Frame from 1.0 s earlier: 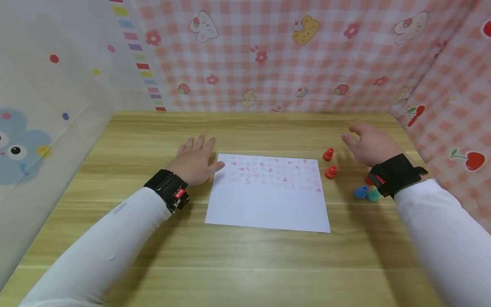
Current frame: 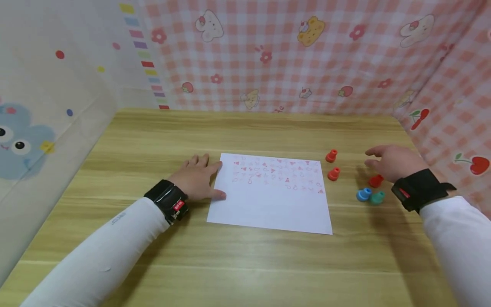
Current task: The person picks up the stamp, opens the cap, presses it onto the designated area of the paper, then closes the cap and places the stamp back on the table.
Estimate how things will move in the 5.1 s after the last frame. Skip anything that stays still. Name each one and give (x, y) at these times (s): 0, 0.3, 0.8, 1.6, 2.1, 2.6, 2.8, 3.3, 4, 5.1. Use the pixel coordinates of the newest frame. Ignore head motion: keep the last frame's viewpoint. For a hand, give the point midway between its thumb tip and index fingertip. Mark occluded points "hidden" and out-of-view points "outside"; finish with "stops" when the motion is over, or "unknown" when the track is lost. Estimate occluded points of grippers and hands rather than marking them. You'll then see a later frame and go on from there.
orange-red stamp: (334, 174) (334, 174) (333, 173) (254, 163) (242, 163) (239, 163) (238, 163) (244, 154) (231, 152) (230, 156)
orange-red stamp cap: hidden hidden hidden (250, 165) (238, 164) (234, 164) (232, 163) (218, 155) (211, 153) (212, 152)
left hand: (225, 177) (225, 178) (228, 175) (248, 164) (239, 165) (234, 165) (233, 164) (219, 157) (214, 156) (214, 156)
right hand: (359, 158) (344, 160) (326, 172) (255, 164) (240, 164) (236, 163) (236, 162) (241, 153) (229, 149) (226, 154)

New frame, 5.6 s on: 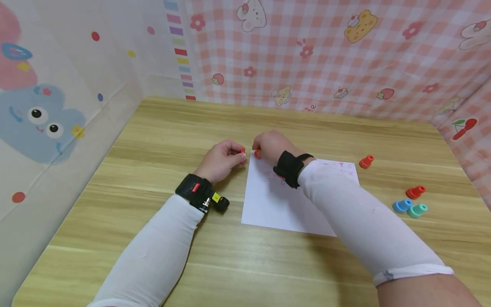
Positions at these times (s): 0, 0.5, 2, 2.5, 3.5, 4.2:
orange-red stamp: (258, 154) (257, 154) (265, 156) (264, 158) (282, 145) (300, 145)
orange-red stamp cap: (243, 151) (244, 152) (255, 155) (258, 158) hidden hidden
left hand: (245, 154) (246, 155) (255, 157) (256, 158) (254, 146) (250, 142)
right hand: (256, 151) (255, 152) (264, 157) (262, 159) (279, 143) (296, 141)

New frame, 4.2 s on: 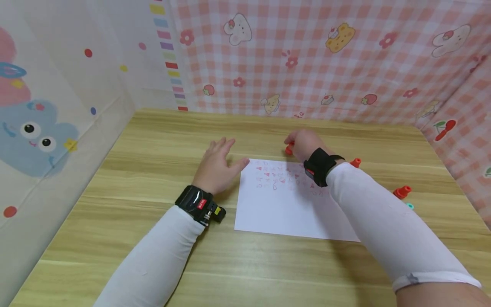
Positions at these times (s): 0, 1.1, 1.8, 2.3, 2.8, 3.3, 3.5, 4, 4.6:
orange-red stamp: (356, 163) (356, 163) (356, 163) (354, 165) (345, 155) (314, 146) (305, 146) (282, 153) (267, 160)
right hand: (286, 147) (300, 143) (347, 151) (347, 157) (340, 150) (310, 144) (301, 144) (279, 152) (266, 159)

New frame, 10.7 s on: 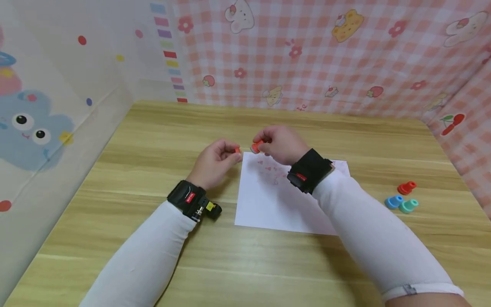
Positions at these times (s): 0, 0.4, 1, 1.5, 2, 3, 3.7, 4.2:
orange-red stamp: (257, 147) (250, 155) (250, 159) (251, 160) (249, 160) (250, 161) (255, 148) (262, 150)
right hand: (255, 145) (248, 154) (247, 156) (248, 158) (248, 158) (248, 158) (253, 146) (262, 150)

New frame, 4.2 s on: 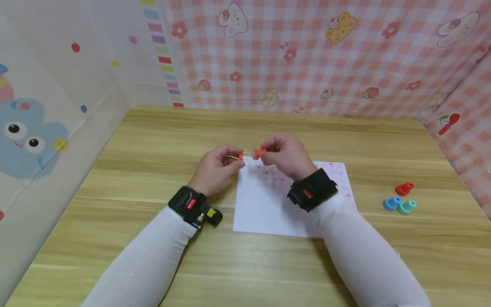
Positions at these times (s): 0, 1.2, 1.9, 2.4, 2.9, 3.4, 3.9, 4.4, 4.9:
orange-red stamp: (259, 153) (254, 160) (254, 162) (253, 162) (264, 155) (296, 142) (305, 145) (303, 149) (302, 149)
orange-red stamp cap: (241, 156) (248, 161) (249, 163) (249, 163) hidden hidden hidden hidden hidden
right hand: (258, 153) (254, 161) (253, 163) (253, 162) (263, 152) (294, 139) (302, 142) (300, 147) (299, 147)

